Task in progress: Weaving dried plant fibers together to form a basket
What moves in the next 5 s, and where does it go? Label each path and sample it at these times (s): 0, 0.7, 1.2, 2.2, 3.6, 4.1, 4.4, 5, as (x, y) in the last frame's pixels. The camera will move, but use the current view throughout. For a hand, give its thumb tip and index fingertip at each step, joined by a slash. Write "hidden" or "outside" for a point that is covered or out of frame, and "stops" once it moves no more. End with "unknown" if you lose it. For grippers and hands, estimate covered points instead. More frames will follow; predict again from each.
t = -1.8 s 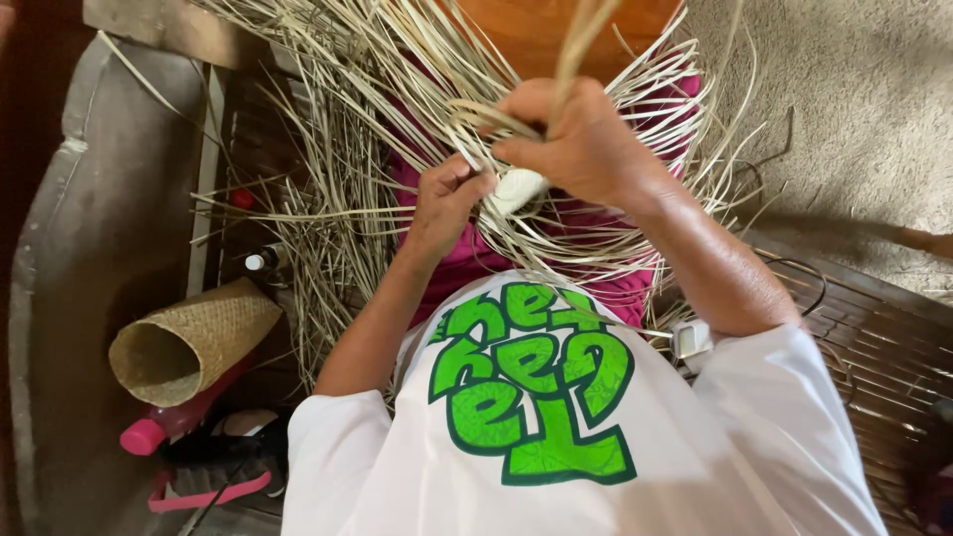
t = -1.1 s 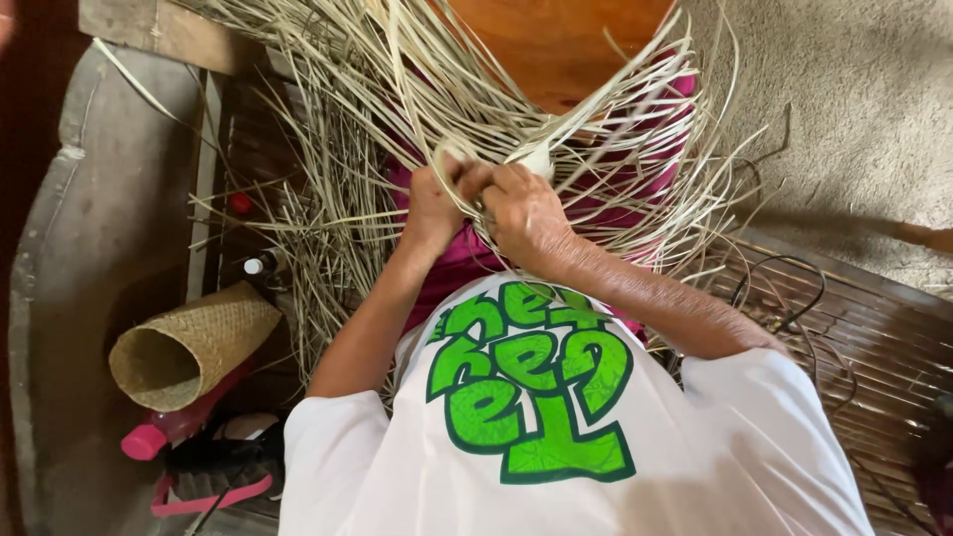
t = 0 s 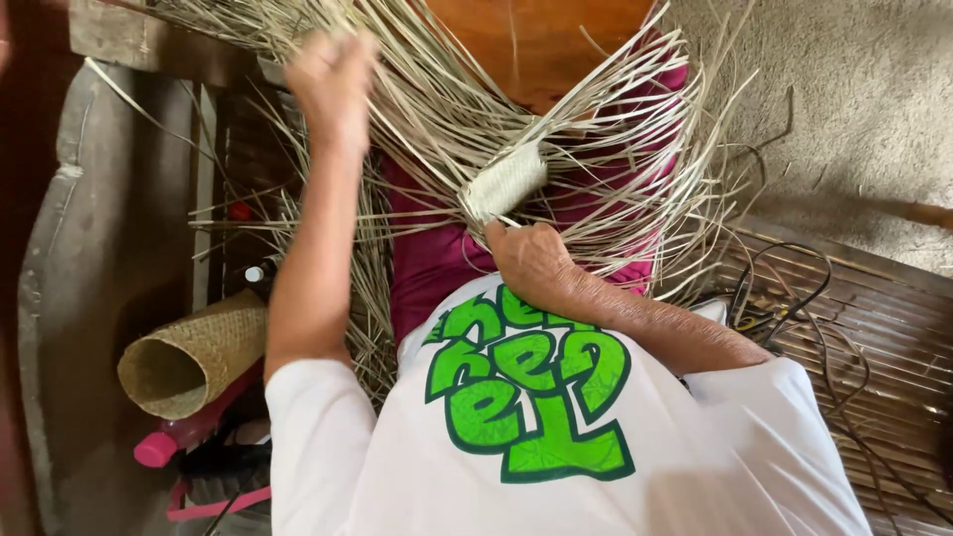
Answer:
partly woven pale basket with long loose fibers: (505, 182) (481, 160) (443, 162) (436, 160) (445, 155) (468, 131) (496, 118) (513, 115)
left hand: (367, 45)/(365, 65) (435, 151)/(427, 148) (375, 122)/(372, 124) (368, 132)/(361, 137) (378, 145)/(370, 147) (405, 153)/(391, 155) (445, 152)/(435, 150) (477, 169)/(463, 166)
right hand: (506, 246)/(504, 237) (461, 241)/(475, 225) (445, 264)/(440, 257) (443, 262)/(443, 179) (488, 213)/(484, 215) (523, 170)/(518, 165) (548, 168)/(543, 144) (457, 173)/(454, 164)

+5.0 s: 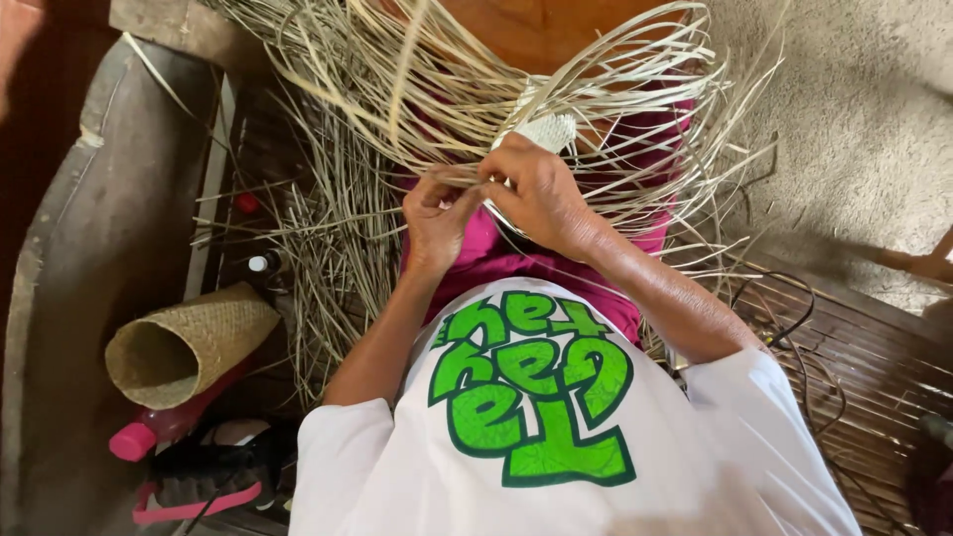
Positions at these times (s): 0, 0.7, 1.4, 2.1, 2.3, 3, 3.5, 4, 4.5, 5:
partly woven pale basket with long loose fibers: (536, 140) (545, 149) (542, 152) (542, 154) (543, 154) (540, 152) (540, 154) stops
left hand: (497, 188)/(483, 184) (501, 188)/(505, 191) (469, 168)/(474, 171) (470, 171)/(463, 174) (482, 198)/(459, 199) (478, 201)/(467, 197) (494, 226)/(448, 212) (472, 182)/(463, 186) (478, 199)/(479, 194) (478, 201)/(483, 194)
right hand: (478, 191)/(476, 181) (510, 194)/(515, 197) (490, 208)/(500, 213) (487, 206)/(497, 211) (488, 206)/(498, 211) (485, 205)/(495, 210) (487, 208)/(496, 212) (489, 203)/(492, 205) stops

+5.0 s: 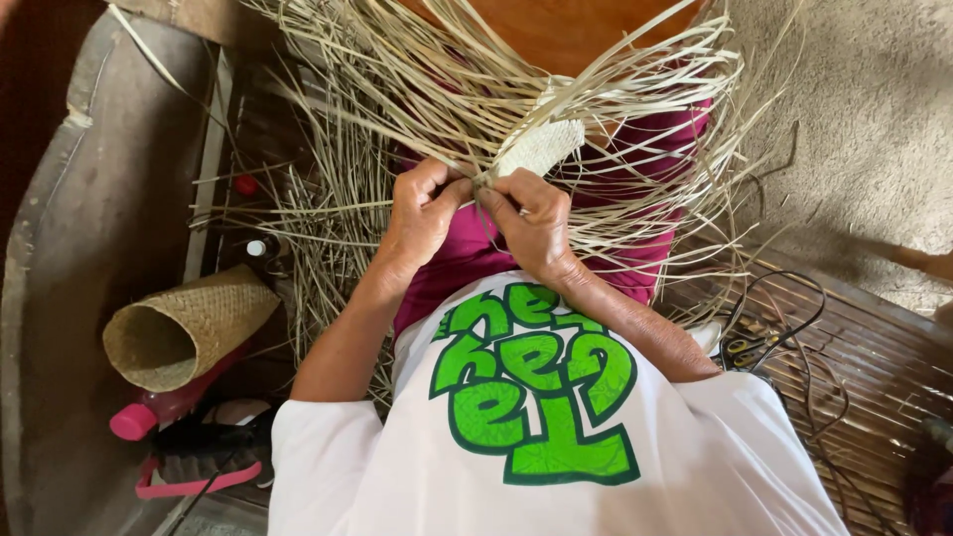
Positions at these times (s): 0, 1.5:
partly woven pale basket with long loose fibers: (536, 149) (523, 164)
left hand: (474, 189)/(480, 182) (485, 156)/(478, 159)
right hand: (481, 191)/(484, 192) (484, 141)/(486, 148)

